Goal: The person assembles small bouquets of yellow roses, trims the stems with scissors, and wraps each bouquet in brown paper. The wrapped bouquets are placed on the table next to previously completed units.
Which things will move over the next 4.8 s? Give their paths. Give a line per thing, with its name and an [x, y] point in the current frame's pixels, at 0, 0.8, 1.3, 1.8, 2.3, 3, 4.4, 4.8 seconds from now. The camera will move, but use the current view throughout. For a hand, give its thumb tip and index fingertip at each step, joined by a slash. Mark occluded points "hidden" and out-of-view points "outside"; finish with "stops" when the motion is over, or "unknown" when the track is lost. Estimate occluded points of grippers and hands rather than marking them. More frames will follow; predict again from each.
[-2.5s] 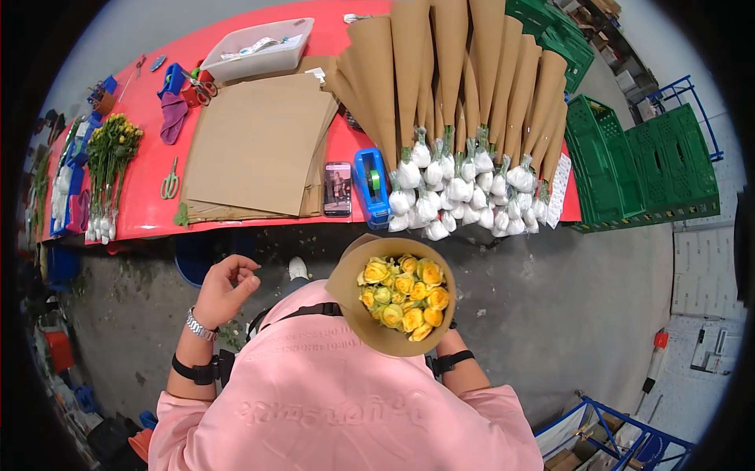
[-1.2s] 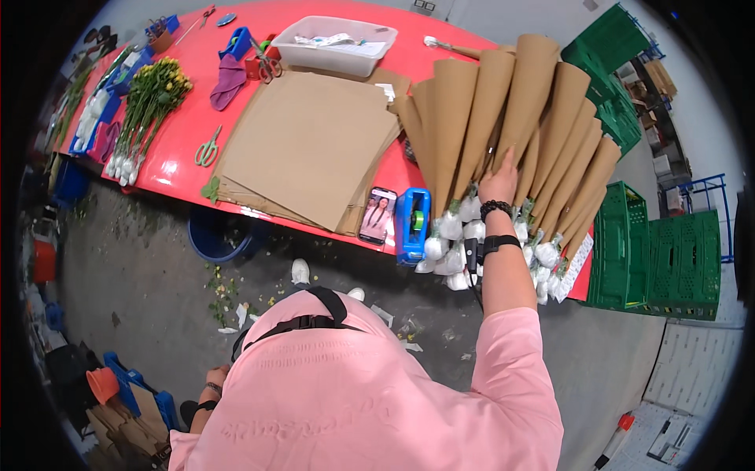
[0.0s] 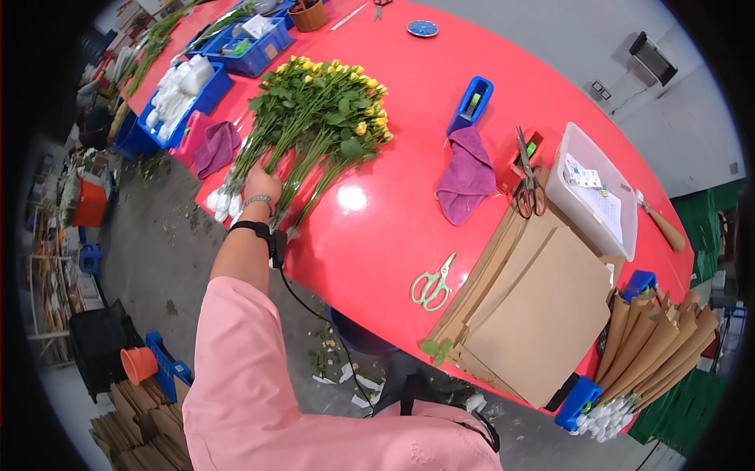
bunch of yellow roses: [287, 135] [250, 143] outside outside outside outside outside outside
left hand: [275, 174]/[260, 161] [279, 263]/[283, 246] outside outside outside outside outside outside
right hand: [500, 460]/[507, 460] [520, 413]/[526, 405] outside outside outside outside outside outside

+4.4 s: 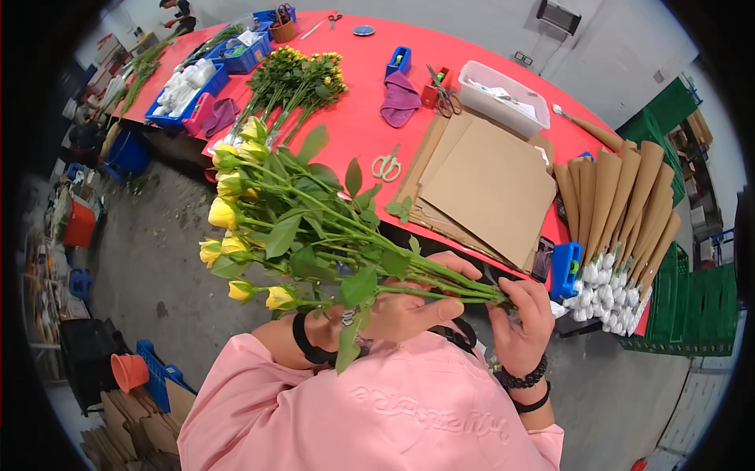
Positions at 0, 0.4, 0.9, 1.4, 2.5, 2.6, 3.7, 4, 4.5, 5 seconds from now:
bunch of yellow roses: [336, 235] [342, 228] [339, 228] [352, 228] [415, 254] [418, 252] [488, 229] [515, 200] [522, 191] [477, 187]
left hand: [461, 310]/[476, 277] [459, 313]/[477, 288] [463, 319]/[481, 296] [467, 317]/[481, 294] [513, 324]/[512, 300] [515, 325]/[513, 301] [527, 305]/[529, 291] [508, 244]/[516, 237] [460, 243]/[461, 243] [457, 235]/[452, 233]
right hand: [492, 307]/[502, 281] [473, 320]/[480, 289] [475, 321]/[480, 299] [478, 322]/[482, 302] [524, 327]/[530, 308] [525, 328]/[531, 309] [538, 310]/[542, 290] [557, 266]/[567, 253] [561, 243]/[572, 234] [512, 224]/[516, 217]

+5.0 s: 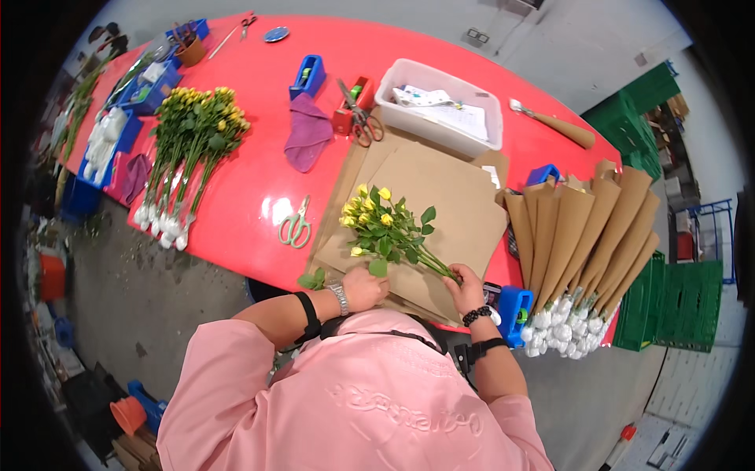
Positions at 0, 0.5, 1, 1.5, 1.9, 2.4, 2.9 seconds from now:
bunch of yellow roses: [401, 238] [397, 245] [415, 261] [405, 283] [405, 299] [413, 341] [451, 371]
sheet of brown wrapping paper: [419, 230] [417, 268] [407, 249] [395, 270] [381, 273] [395, 321] [429, 350]
left hand: [381, 298]/[375, 296] [386, 253]/[381, 251] [374, 216]/[364, 212] [381, 291]/[387, 266] [389, 301]/[403, 281] [400, 353]/[404, 328] [442, 382]/[448, 361]
right hand: [445, 279]/[450, 270] [460, 278]/[459, 273] [411, 279]/[434, 260] [405, 300]/[416, 284] [407, 314]/[418, 305] [419, 359]/[425, 344] [456, 388]/[462, 375]

